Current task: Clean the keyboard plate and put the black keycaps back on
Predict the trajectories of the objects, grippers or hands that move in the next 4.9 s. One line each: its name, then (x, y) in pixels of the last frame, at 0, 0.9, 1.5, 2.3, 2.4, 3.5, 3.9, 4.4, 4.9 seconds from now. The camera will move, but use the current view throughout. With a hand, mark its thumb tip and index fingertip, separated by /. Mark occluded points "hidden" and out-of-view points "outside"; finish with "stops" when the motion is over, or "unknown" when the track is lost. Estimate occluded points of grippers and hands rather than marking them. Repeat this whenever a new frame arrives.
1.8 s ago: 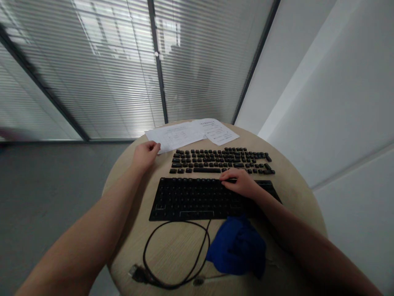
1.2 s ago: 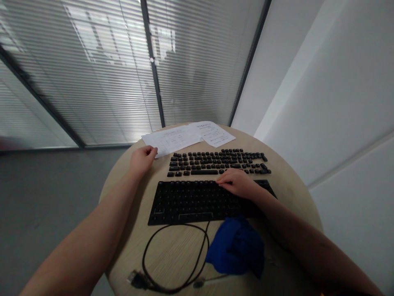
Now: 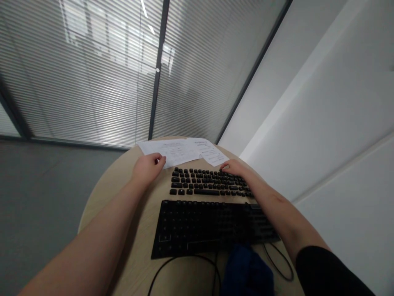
black keycap: (222, 170) (236, 196) (229, 201) (227, 202) stops
left hand: (164, 157)/(161, 166) (164, 158)/(160, 166) (163, 160)/(158, 166) (163, 159)/(159, 165) (163, 159)/(159, 165) (164, 161)/(160, 166) (164, 160)/(160, 166) (155, 158)/(151, 163) (158, 161)/(152, 163)
right hand: (223, 170)/(220, 169) (236, 198)/(238, 196) (230, 205)/(229, 203) (228, 204)/(226, 203) (228, 204)/(227, 203) (229, 204)/(226, 204) (228, 206)/(226, 207) (226, 205)/(225, 206) (226, 204)/(224, 204)

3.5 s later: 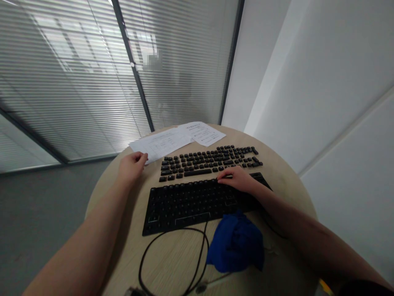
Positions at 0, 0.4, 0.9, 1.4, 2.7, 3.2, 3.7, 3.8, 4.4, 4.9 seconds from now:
black keycap: hidden hidden hidden hidden hidden hidden (219, 149) (218, 149) (230, 153) (224, 177)
left hand: (147, 155)/(147, 161) (147, 155)/(147, 161) (140, 155)/(141, 160) (143, 157)/(141, 160) (127, 150)/(132, 154) stops
right hand: (220, 181)/(217, 181) (218, 183)/(217, 184) (217, 182)/(217, 184) (217, 181)/(216, 182) (221, 146)/(218, 146) (219, 147)/(217, 147) (221, 148)/(218, 147) (220, 149)/(218, 148) (228, 155)/(228, 152) (226, 180)/(223, 178)

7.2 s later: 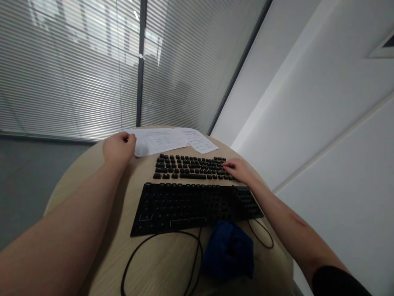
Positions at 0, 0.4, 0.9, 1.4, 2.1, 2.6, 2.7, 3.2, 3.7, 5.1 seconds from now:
black keycap: hidden hidden hidden (213, 158) (232, 175) (222, 185) (223, 186) (223, 186) (224, 186) hidden
right hand: (224, 167)/(221, 166) (221, 158)/(218, 157) (216, 159)/(214, 157) (214, 158)/(213, 157) (231, 178)/(233, 175) (222, 189)/(225, 188) (222, 189)/(224, 188) (224, 190)/(225, 189) (224, 189)/(223, 188) (221, 155)/(220, 154)

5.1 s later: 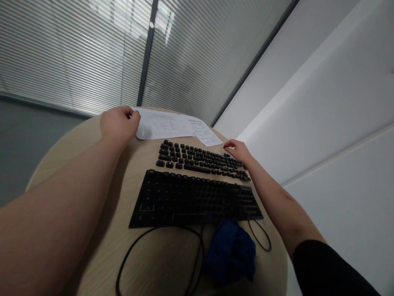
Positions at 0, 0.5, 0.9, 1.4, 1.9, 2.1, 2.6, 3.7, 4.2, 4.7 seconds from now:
black keycap: (225, 148) (235, 175) (230, 183) (230, 184) (230, 184) (229, 183) hidden hidden hidden hidden
black keycap: hidden (228, 154) (228, 154) (228, 154) (228, 154) (228, 154) (228, 154) (228, 149) (240, 182) (235, 184)
right hand: (226, 150)/(225, 149) (235, 180)/(235, 176) (231, 184)/(229, 181) (232, 185)/(229, 183) (231, 186)/(228, 183) (230, 186)/(227, 184) (238, 171)/(235, 170) (229, 153)/(227, 150) (240, 185)/(238, 181) (237, 187)/(232, 184)

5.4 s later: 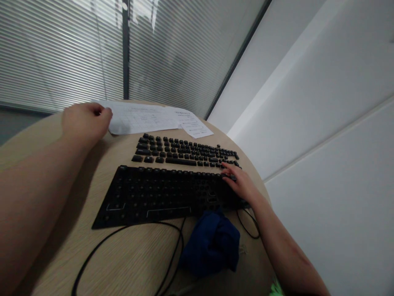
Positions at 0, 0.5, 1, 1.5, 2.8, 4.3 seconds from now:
black keycap: (219, 146) (219, 146) (219, 146) (219, 146) (219, 138) (223, 175)
left hand: (110, 110)/(106, 116) (109, 112)/(106, 115) (107, 111)/(103, 113) (107, 111)/(104, 113) (104, 105)/(106, 119) (110, 112)/(107, 117)
right hand: (225, 178)/(221, 163) (224, 178)/(218, 162) (224, 177)/(217, 163) (223, 178)/(214, 164) (219, 140)/(218, 139) (227, 178)/(223, 175)

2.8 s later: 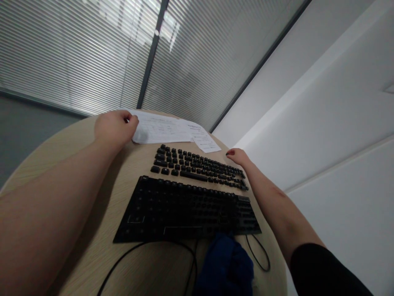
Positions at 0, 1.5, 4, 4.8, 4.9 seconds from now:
black keycap: (228, 155) (233, 193) (231, 194) hidden hidden
left hand: (138, 116)/(133, 128) (139, 122)/(134, 125) (136, 123)/(131, 127) (140, 124)/(136, 131) (140, 124)/(137, 131)
right hand: (228, 156)/(227, 155) (237, 197)/(232, 193) (233, 192)/(231, 194) (238, 191)/(232, 188) (237, 192)/(228, 188)

